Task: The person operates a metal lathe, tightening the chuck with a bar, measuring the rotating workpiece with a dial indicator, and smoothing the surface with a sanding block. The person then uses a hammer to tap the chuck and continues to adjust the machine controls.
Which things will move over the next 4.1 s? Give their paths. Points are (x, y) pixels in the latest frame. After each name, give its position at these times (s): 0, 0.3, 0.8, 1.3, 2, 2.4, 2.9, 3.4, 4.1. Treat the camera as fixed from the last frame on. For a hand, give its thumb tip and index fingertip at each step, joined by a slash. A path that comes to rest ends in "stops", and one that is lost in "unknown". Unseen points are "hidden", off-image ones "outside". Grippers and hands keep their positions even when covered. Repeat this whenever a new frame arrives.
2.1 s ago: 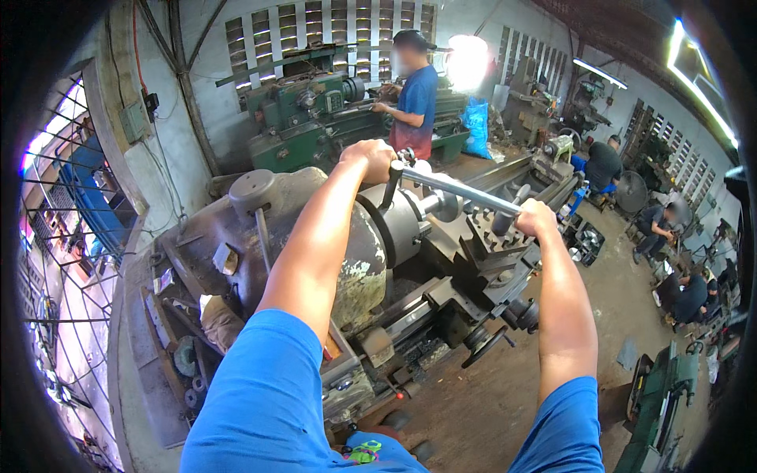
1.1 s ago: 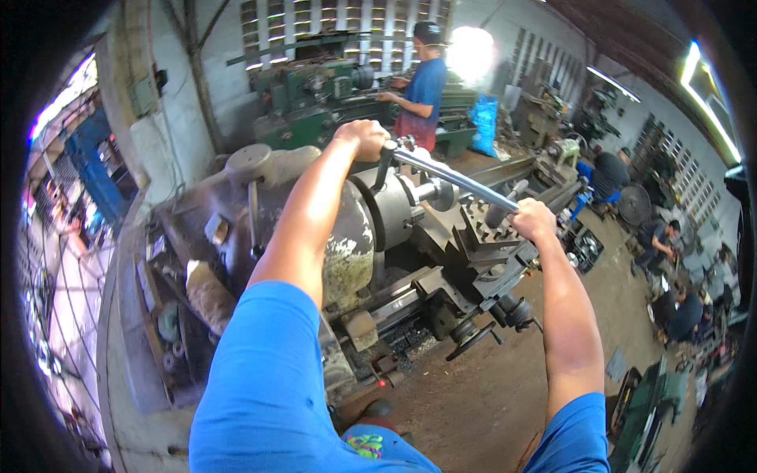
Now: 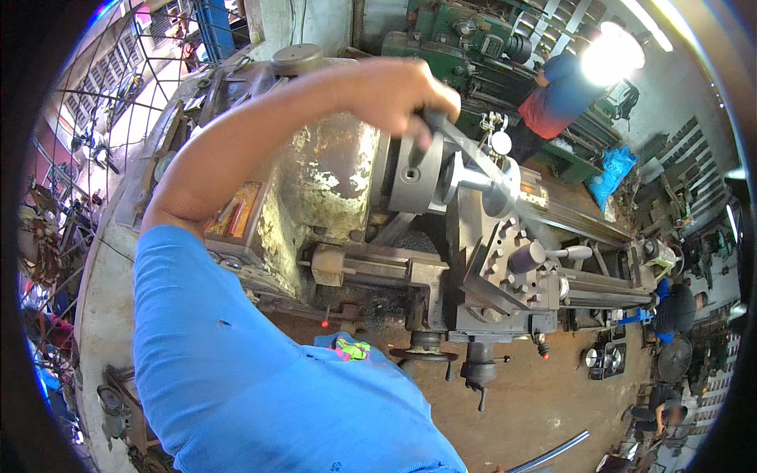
T-handle chuck key: (438, 123) (432, 55) (427, 72) (421, 88) (418, 108) (417, 108) (417, 109) (413, 105) (425, 96)
shiny steel extension pipe: (546, 456) (565, 440) (586, 401) (593, 388) (599, 225) (571, 170) (568, 156) (506, 116) (506, 117)
left hand: (427, 148)/(442, 124) (438, 67)/(431, 50) (437, 84)/(424, 71) (428, 99)/(419, 84) (420, 120)/(418, 98) (423, 119)/(414, 101) (423, 121)/(411, 105) (401, 110)/(409, 98) (404, 98)/(399, 96)
right hand: (499, 451)/(500, 454) (523, 441)/(524, 444) (548, 431)/(547, 437) (560, 414)/(559, 421) (623, 274)/(625, 278) (610, 211)/(610, 213) (599, 190)/(604, 191) (558, 134)/(566, 129) (558, 162)/(569, 156)

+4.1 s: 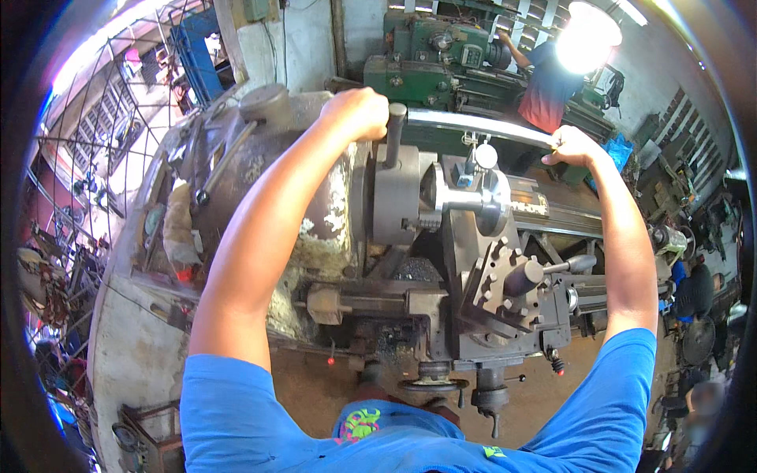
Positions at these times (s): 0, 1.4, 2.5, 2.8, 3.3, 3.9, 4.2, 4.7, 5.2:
T-handle chuck key: (396, 118) (374, 89) (390, 129) (380, 75) (393, 90) (400, 92) (396, 95) (394, 103) (392, 105)
shiny steel extension pipe: (487, 127) (486, 109) outside (602, 451) (614, 443) (586, 446) (607, 423) (625, 245) (572, 162)
left hand: (374, 124)/(369, 123) (342, 85)/(357, 63) (347, 170)/(344, 142) (393, 83)/(380, 73) (400, 91)/(398, 83) (411, 90)/(400, 93) (403, 102)/(406, 88) (406, 109)/(392, 101) (402, 111)/(396, 99)
right hand: (549, 165)/(560, 157) (542, 144)/(547, 142) outside (563, 467)/outside (572, 459)/(569, 467) (550, 463)/(545, 470) (568, 445)/(568, 452) (648, 308)/(651, 308) (625, 214)/(624, 214)

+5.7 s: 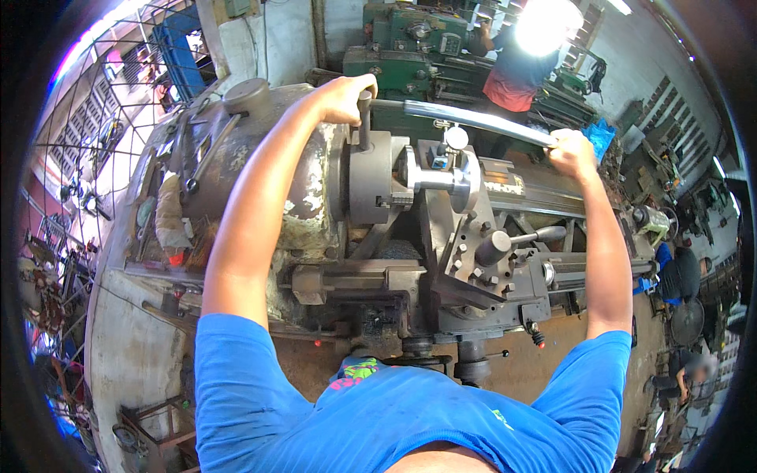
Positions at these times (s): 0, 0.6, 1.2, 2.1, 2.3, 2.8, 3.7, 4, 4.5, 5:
T-handle chuck key: (365, 105) (368, 96) (371, 103) (135, 131) (103, 164) hidden hidden hidden hidden hidden
shiny steel extension pipe: (486, 122) (464, 114) (471, 117) (642, 271) (631, 282) (487, 311) outside outside outside outside
left hand: (363, 117)/(367, 101) (353, 97)/(360, 87) (356, 101)/(365, 84) (151, 139)/(146, 118) (100, 165)/(101, 157) (158, 140)/(155, 132) (316, 359)/(311, 351) (397, 431)/(406, 418) (469, 410)/(467, 402) (499, 423)/(497, 413)
right hand: (551, 148)/(551, 146) (535, 146)/(539, 141) (547, 162)/(551, 157) (605, 344)/(606, 350) (567, 352)/(569, 356) (451, 400)/(456, 406) outside outside outside outside

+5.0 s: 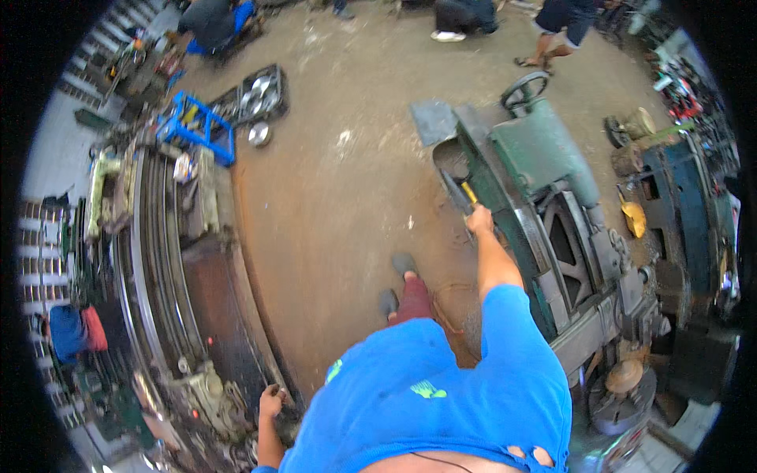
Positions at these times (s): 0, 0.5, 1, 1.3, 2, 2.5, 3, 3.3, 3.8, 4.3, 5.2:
left hand: (285, 391)/(281, 387) (357, 390)/(351, 390) (421, 413)/(432, 409) (424, 409)/(428, 409) (417, 442)/(424, 436) outside outside outside outside stops
right hand: (470, 218)/(475, 208) (428, 267)/(430, 268) (343, 229)/(345, 231) (313, 338)/(313, 336) outside (149, 468)/(147, 466) (147, 443)/(139, 432) (147, 447)/(148, 442) (151, 422)/(149, 417) (163, 438)/(156, 435) (167, 429)/(161, 427)

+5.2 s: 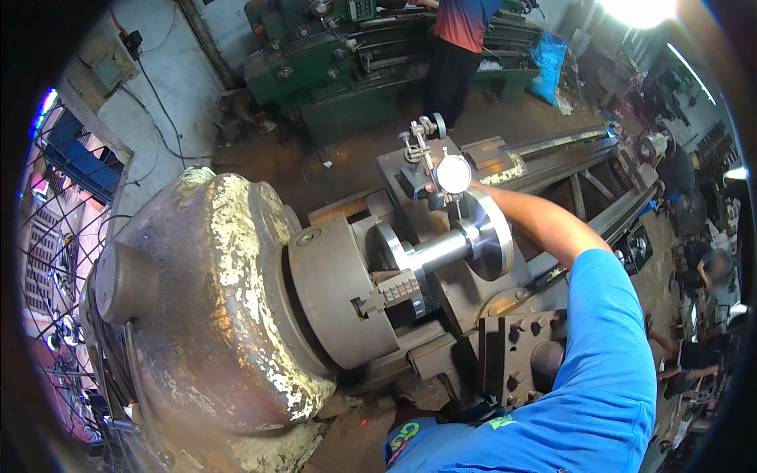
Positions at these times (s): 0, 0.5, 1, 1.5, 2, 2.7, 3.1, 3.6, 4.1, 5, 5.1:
dial indicator on magnetic stand: (451, 174) (451, 175) (425, 127) (417, 120) stops
right hand: (426, 195)/(419, 177) (428, 195)/(417, 167) (428, 166)/(440, 135) (428, 167)/(444, 138) (435, 126)/(436, 125) (450, 116)/(450, 109) (466, 116)/(448, 100) (435, 120)/(417, 87) (447, 139)/(411, 99) (440, 116)/(416, 92) (440, 115)/(417, 92)

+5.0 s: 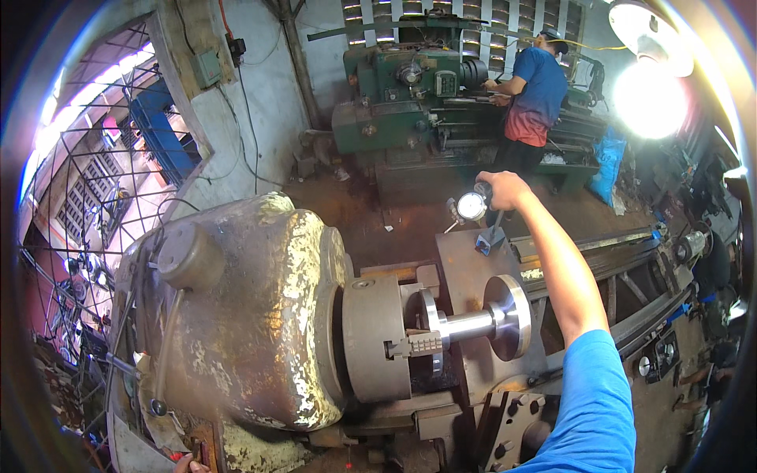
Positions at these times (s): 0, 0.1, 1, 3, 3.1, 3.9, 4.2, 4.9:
dial indicator on magnetic stand: (474, 207) (474, 207) (479, 182) (459, 175) (458, 175) (472, 183) (476, 190) (488, 196)
left hand: (189, 460)/(190, 456) (189, 460)/(190, 455) (185, 457)/(183, 452) (173, 436)/(172, 433) (173, 436)/(173, 434) (173, 451)/(176, 444) (182, 450)/(183, 444) (207, 457)/(207, 451)
right hand: (496, 207)/(480, 181) (497, 206)/(481, 181) (506, 185)/(507, 182) (482, 176)/(484, 172) (482, 176)/(485, 172) (492, 198)/(492, 191) (498, 201)/(500, 194) (508, 213)/(512, 187)

